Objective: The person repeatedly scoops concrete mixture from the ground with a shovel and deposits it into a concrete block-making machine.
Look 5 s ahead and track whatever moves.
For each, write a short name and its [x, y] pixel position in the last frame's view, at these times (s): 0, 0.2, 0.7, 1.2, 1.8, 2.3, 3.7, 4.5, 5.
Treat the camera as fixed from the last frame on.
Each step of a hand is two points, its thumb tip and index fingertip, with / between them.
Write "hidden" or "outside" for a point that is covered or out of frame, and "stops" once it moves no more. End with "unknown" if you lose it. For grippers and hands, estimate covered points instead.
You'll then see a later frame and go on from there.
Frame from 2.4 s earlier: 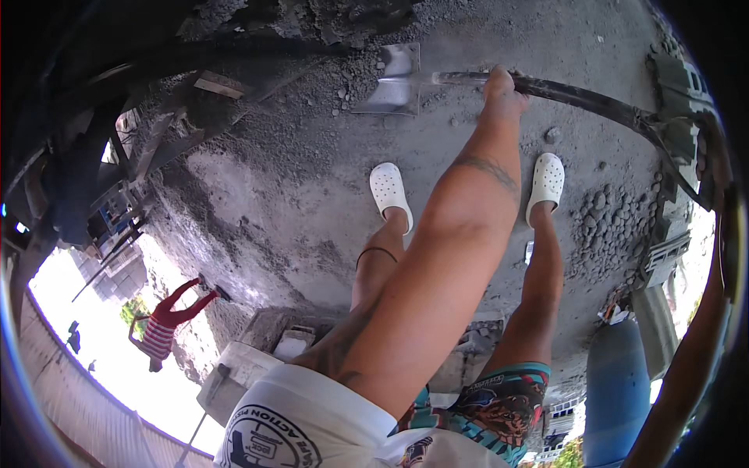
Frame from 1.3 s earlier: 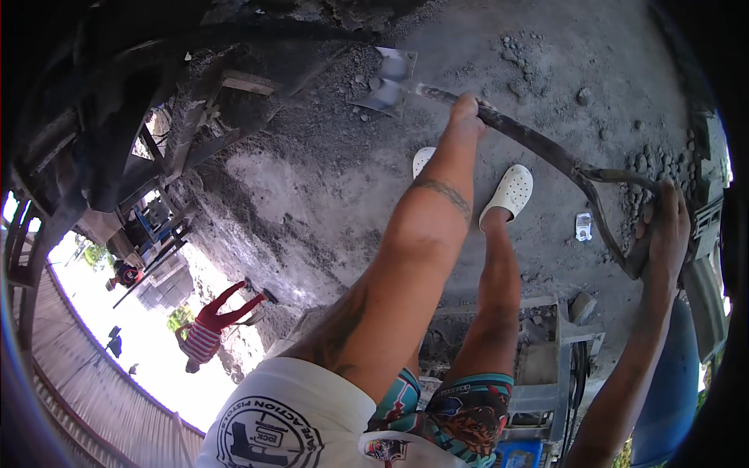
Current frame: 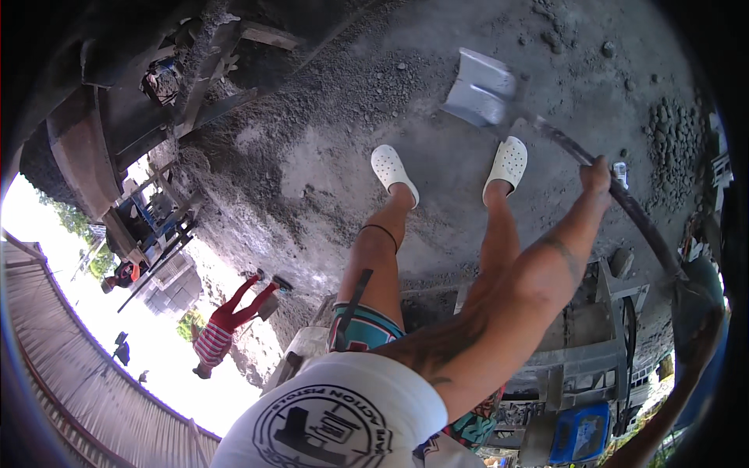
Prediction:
metal shovel with D-handle: [568, 145] [563, 111] [325, 182] [545, 60] [461, 73] [426, 100] [346, 152] [325, 168] [305, 169]
left hand: [594, 153]/[596, 159] [588, 100]/[597, 108] [320, 154]/[321, 159] [566, 58]/[566, 59] [462, 62]/[467, 64] [441, 87]/[448, 91] [381, 151]/[384, 154] [377, 190]/[377, 195] [333, 173]/[335, 175]
right hand: [672, 237]/[662, 238] [571, 72]/[569, 83] [371, 219]/[383, 214] [555, 54]/[562, 48] [516, 148]/[525, 134] [592, 147]/[600, 150] [440, 257]/[443, 249] [372, 311]/[379, 312] [333, 280]/[329, 279]

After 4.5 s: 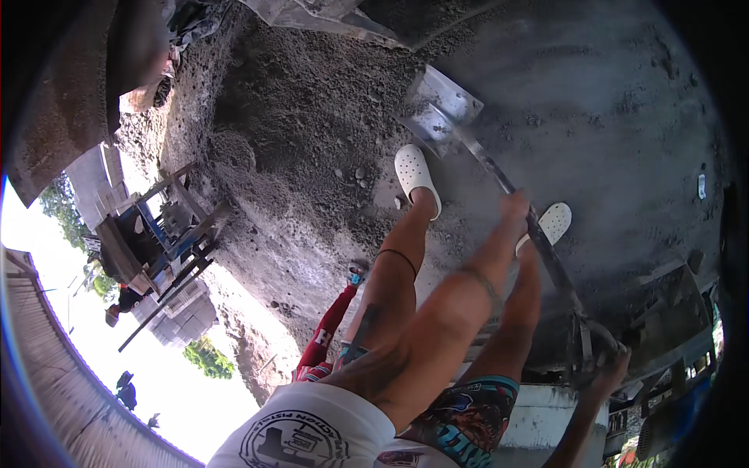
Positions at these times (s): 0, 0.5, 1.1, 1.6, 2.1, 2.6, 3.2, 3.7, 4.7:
metal shovel with D-handle: [500, 178] [465, 177] [509, 181] [549, 250] [467, 169] [436, 201] [492, 189] [441, 180] [428, 197]
left hand: [553, 216]/[553, 223] [486, 189]/[487, 192] [505, 172]/[506, 175] [556, 252]/[553, 260] [471, 153]/[468, 157] [435, 175]/[431, 184] [511, 208]/[512, 213] [441, 150]/[440, 155] [436, 206]/[435, 210]
right hand: [620, 376]/[619, 375] [551, 349]/[537, 348] [609, 299]/[599, 298] [601, 392]/[597, 386] [562, 289]/[554, 284] [535, 362]/[536, 346] [580, 360]/[570, 351] [518, 290]/[513, 281] [471, 368]/[460, 358]

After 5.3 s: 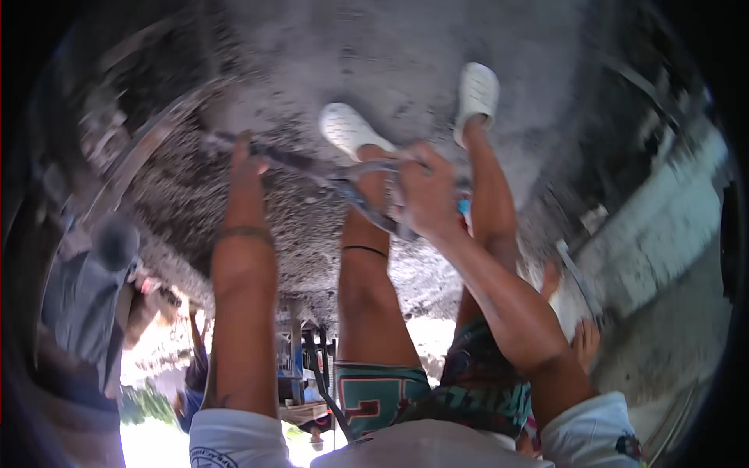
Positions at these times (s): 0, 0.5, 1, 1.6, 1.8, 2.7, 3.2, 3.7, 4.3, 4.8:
metal shovel with D-handle: [272, 154] [292, 302] hidden hidden hidden hidden hidden hidden hidden hidden
left hand: [287, 131]/[290, 136] [252, 224]/[258, 222] unknown
right hand: [431, 172]/[422, 172] outside/[417, 459] unknown

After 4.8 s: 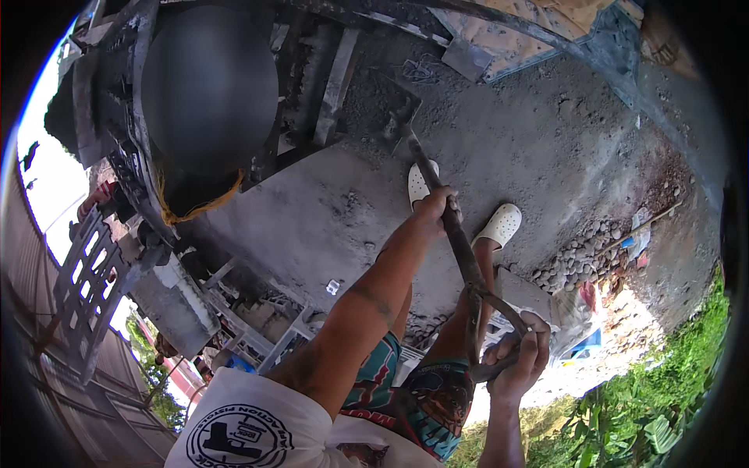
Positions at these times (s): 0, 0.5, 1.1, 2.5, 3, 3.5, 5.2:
metal shovel with D-handle: [434, 183] [421, 167] [427, 147] [440, 301] [209, 238] [394, 293] [556, 232]
left hand: [457, 188]/[450, 194] [435, 165]/[427, 170] [427, 131]/[430, 138] [431, 332]/[434, 331] [216, 201]/[219, 203] [422, 309]/[420, 311] [575, 248]/[572, 251]
right hand: [537, 328]/[525, 315] [509, 286]/[496, 276] [534, 225]/[524, 230] [483, 444]/[485, 447] [214, 303]/[221, 306] [462, 426]/[453, 425] [629, 395]/[616, 400]

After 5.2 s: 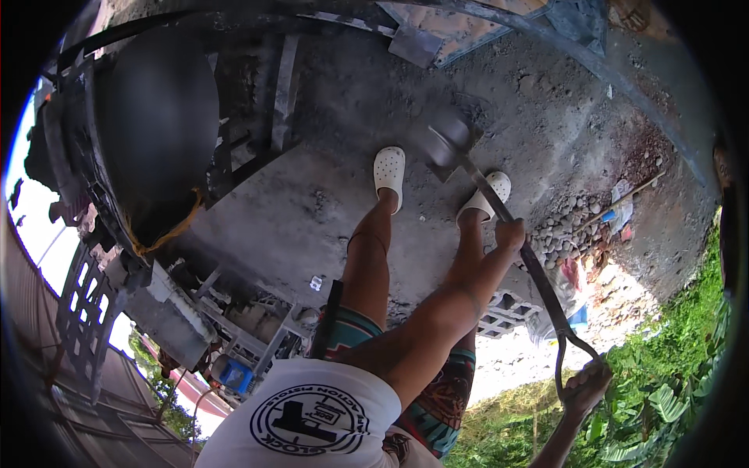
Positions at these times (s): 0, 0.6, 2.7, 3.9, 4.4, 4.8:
metal shovel with D-handle: [496, 205] [472, 174] [372, 142] [336, 265] [156, 259] [318, 291]
left hand: [518, 219]/[516, 222] [487, 181]/[486, 185] [384, 138]/[385, 142] [359, 285]/[360, 287] [176, 224]/[179, 228] [326, 275]/[323, 274]
right hand: [605, 365]/[591, 372] [589, 324]/[578, 332] [491, 235]/[477, 245] [440, 383]/[432, 383] [182, 314]/[184, 314] [393, 375]/[385, 377]

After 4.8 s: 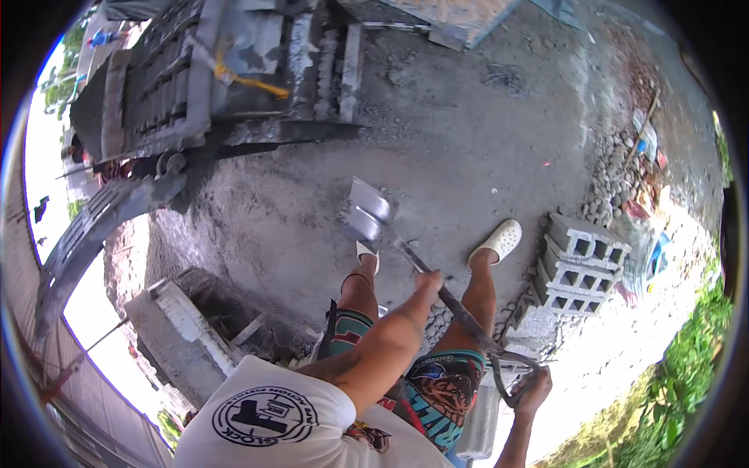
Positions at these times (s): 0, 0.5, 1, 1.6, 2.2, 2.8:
metal shovel with D-handle: [421, 267] [513, 117] [431, 42] [394, 36] [414, 42] [417, 68]
left hand: [423, 260]/[419, 263] [525, 139]/[522, 140] [422, 57]/[422, 59] [396, 55]/[396, 58] [391, 58]/[407, 60] [400, 70]/[410, 76]
right hand: [535, 351]/[523, 361] [662, 241]/[650, 251] [535, 6]/[533, 22] [495, 10]/[492, 20] [513, 31]/[508, 41] [515, 83]/[512, 89]

